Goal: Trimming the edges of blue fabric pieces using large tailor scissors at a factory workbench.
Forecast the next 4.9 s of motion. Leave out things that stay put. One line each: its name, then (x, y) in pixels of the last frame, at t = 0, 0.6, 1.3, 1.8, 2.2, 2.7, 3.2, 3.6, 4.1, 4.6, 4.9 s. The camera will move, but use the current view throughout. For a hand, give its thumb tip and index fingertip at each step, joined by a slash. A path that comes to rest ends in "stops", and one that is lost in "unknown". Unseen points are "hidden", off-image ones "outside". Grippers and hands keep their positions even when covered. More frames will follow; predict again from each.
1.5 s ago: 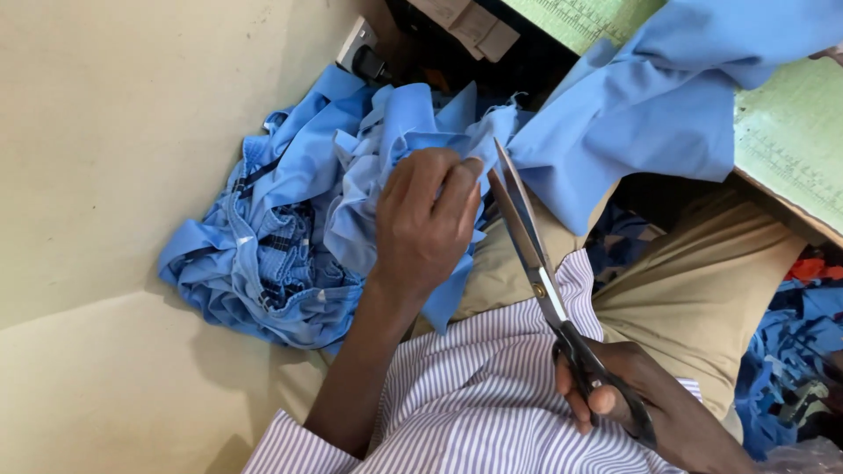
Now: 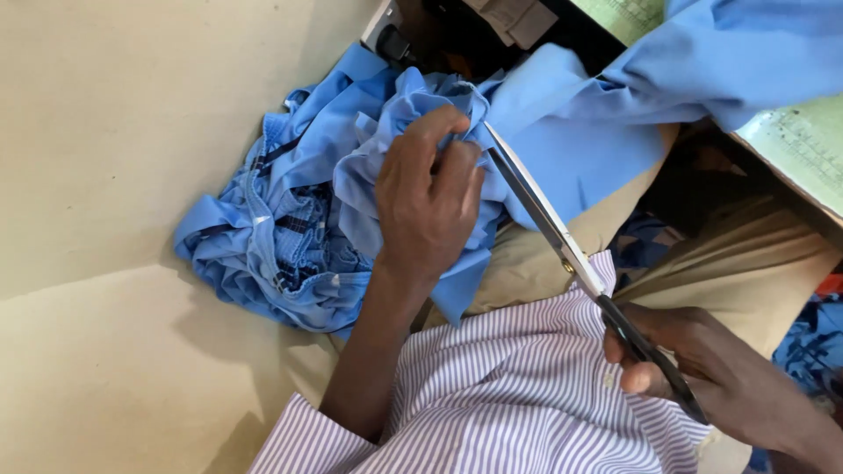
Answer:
large black-handled tailor scissors: (580, 267) (601, 262) (628, 295) (591, 298) (582, 295) (584, 304) (575, 302) (614, 346) (574, 288) (593, 274) (611, 294)
chain of stitched light blue fabric pieces: (507, 125) (481, 126) (588, 121) (564, 128) (557, 130) (552, 135) (563, 131) (550, 156) (524, 139) (498, 137) (541, 138)
left hand: (455, 139)/(470, 164) (441, 135)/(437, 164) (525, 144)/(545, 131) (521, 150)/(522, 149) (510, 138)/(512, 175) (498, 148)/(505, 165) (536, 148)/(536, 132) (513, 173)/(514, 161) (460, 151)/(476, 175) (456, 149)/(456, 177) (501, 173)/(491, 142)
right hand: (602, 368)/(613, 374) (627, 357)/(653, 355) (651, 384)/(630, 400) (645, 398)/(590, 406) (623, 387)/(588, 404) (621, 397)/(602, 418) (603, 372)/(620, 400) (663, 437)/(634, 439) (601, 384)/(604, 388) (616, 369)/(646, 375) (641, 381)/(652, 404)

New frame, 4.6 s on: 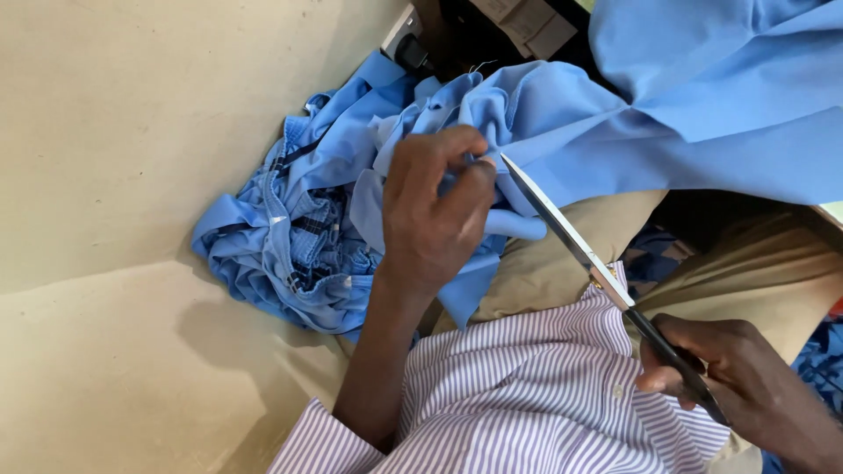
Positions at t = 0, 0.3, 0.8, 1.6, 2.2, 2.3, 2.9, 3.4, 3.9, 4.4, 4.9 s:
large black-handled tailor scissors: (610, 283) (629, 303) (645, 306) (612, 317) (616, 316) (617, 319) (562, 335) (596, 297) (605, 272) (605, 272) (618, 267)
chain of stitched light blue fabric pieces: (527, 142) (566, 145) (619, 148) (611, 149) (605, 158) (606, 159) (601, 152) (537, 135) (519, 135) (501, 147) (503, 148)
left hand: (484, 153)/(484, 181) (525, 179)/(516, 147) (602, 150)/(600, 133) (584, 169)/(576, 188) (575, 174)/(569, 193) (567, 172)/(566, 182) (587, 160)/(561, 152) (496, 163)/(493, 158) (475, 152)/(481, 175) (434, 168)/(459, 190) (450, 162)/(453, 185)
right hand: (632, 379)/(662, 386) (659, 391)/(668, 416) (664, 387)/(636, 407) (615, 416)/(619, 431) (614, 415)/(632, 440) (617, 417)/(637, 442) (593, 400)/(611, 429) (627, 388)/(610, 398) (628, 376)/(641, 363) (634, 373)/(650, 364) (651, 361)/(676, 362)

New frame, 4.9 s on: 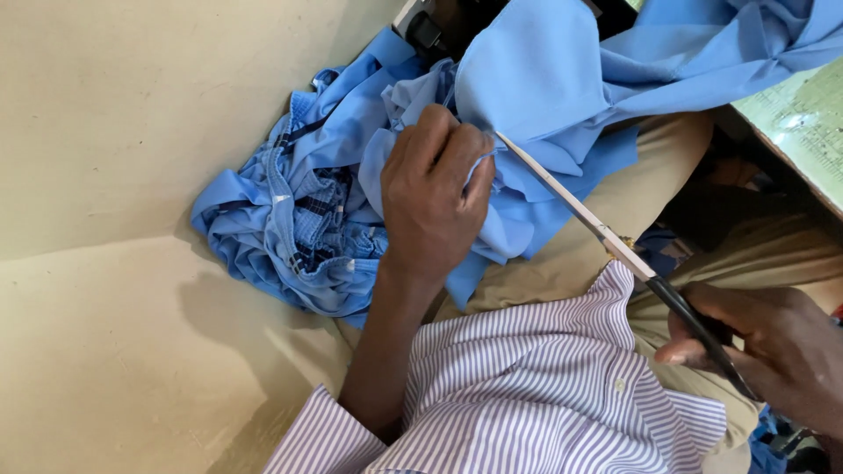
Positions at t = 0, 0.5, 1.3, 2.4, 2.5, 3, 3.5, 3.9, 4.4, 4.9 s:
large black-handled tailor scissors: (628, 257) (649, 269) (597, 279) (632, 317) (645, 314) (599, 270) (603, 262) (621, 274) (649, 294) (639, 318)
chain of stitched light blue fabric pieces: (527, 125) (546, 132) (576, 115) (598, 136) (611, 134) (560, 111) (535, 110) (534, 117) (597, 111) (634, 142)
left hand: (469, 138)/(473, 161) (494, 181)/(472, 152) (538, 139)/(557, 151) (559, 144)/(572, 134) (578, 149)/(590, 128) (492, 127)/(509, 147) (493, 128)/(494, 158) (493, 139)/(488, 141) (586, 173)/(606, 153) (612, 162)/(593, 155)
right hand: (658, 352)/(682, 355) (671, 360)/(677, 379) (630, 376)/(583, 383) (653, 407)/(620, 427) (667, 406)/(623, 426) (627, 377)/(618, 377) (625, 371)/(645, 364) (648, 365)/(666, 380) (658, 374)/(633, 395) (672, 413)/(615, 421)

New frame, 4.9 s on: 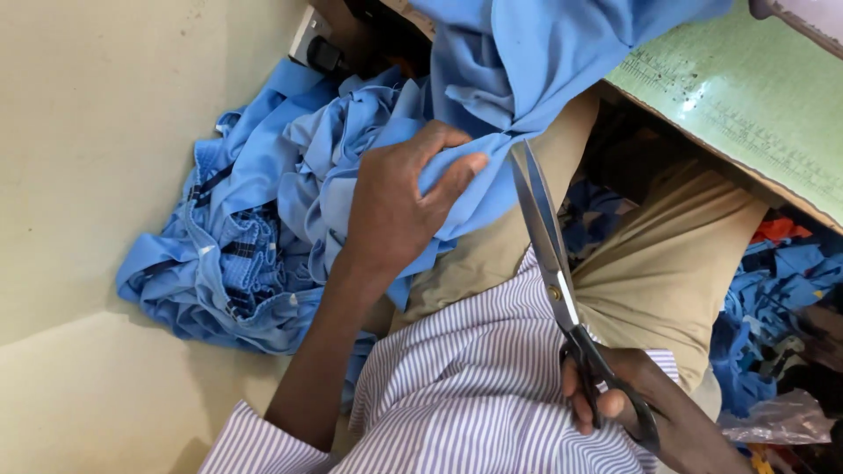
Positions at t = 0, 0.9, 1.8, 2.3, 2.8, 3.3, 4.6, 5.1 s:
large black-handled tailor scissors: (560, 296) (546, 286) (546, 287) (585, 285) (636, 312) (537, 307) (537, 272) (536, 285)
chain of stitched light blue fabric pieces: (498, 136) (486, 126) (474, 129) (479, 135) (548, 146) (471, 160) (400, 163) (407, 163)
left hand: (479, 160)/(471, 154) (481, 144)/(475, 160) (476, 147)/(474, 149) (455, 138)/(472, 134) (521, 207)/(513, 214) (434, 213)/(423, 187) (381, 177)/(360, 187) (372, 174)/(366, 202)
right hand: (597, 383)/(561, 400) (588, 374)/(551, 393) (568, 382)/(578, 403) (605, 370)/(592, 396) (642, 405)/(611, 411) (570, 398)/(570, 429) (571, 365)/(593, 366) (557, 381)/(577, 379)

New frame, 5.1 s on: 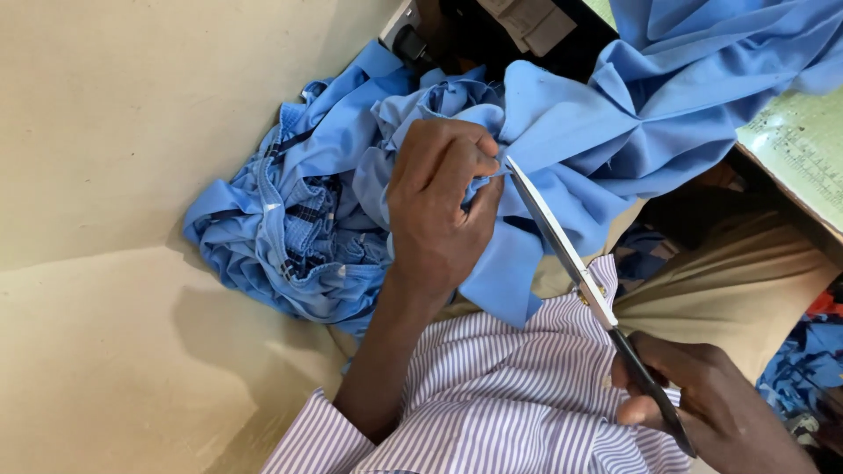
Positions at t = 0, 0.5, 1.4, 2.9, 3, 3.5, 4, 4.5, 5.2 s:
large black-handled tailor scissors: (594, 298) (629, 294) (607, 306) (686, 310) (713, 307) (624, 308) (565, 289) (587, 280) (632, 295)
chain of stitched light blue fabric pieces: (529, 147) (521, 154) (595, 137) (600, 130) (604, 131) (576, 150) (536, 139) (525, 136) (553, 148)
left hand: (485, 154)/(484, 177) (494, 167)/(482, 158) (580, 152)/(570, 183) (631, 181)/(606, 161) (609, 175)/(605, 163) (519, 186)/(515, 164) (466, 153)/(476, 155) (468, 144)/(474, 173) (497, 187)/(495, 138)
right hand: (605, 394)/(619, 398) (638, 389)/(659, 399) (651, 400)/(594, 415) (717, 414)/(637, 401) (735, 418)/(646, 400) (655, 408)/(605, 415) (585, 381)/(570, 385) (599, 376)/(609, 380) (642, 379)/(656, 418)

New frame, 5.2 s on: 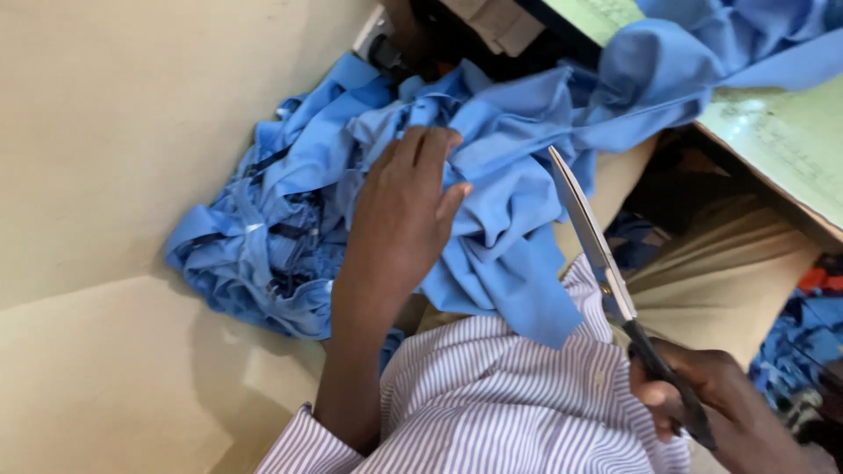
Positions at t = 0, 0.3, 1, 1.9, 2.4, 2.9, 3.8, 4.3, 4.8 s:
large black-handled tailor scissors: (616, 290) (600, 290) (603, 295) (587, 318) (584, 315) (579, 314) (572, 286) (592, 282) (628, 298)
chain of stitched light blue fabric pieces: (520, 151) (566, 138) (539, 133) (562, 154) (563, 150) (551, 153) (537, 141) (515, 143) (528, 156)
left hand: (470, 193)/(461, 146) (545, 113)/(557, 91) (522, 123)/(497, 139) (550, 169)/(532, 158) (539, 167)/(535, 179) (532, 169)/(525, 186) (481, 149)/(486, 167) (464, 152)/(471, 178) (502, 197)/(497, 163)
right hand: (631, 375)/(649, 412) (627, 374)/(593, 394) (627, 379)/(592, 401) (628, 412)/(579, 416) (626, 413)/(577, 418) (587, 405)/(601, 428) (597, 384)/(591, 387) (609, 379)/(634, 388) (644, 384)/(655, 411)

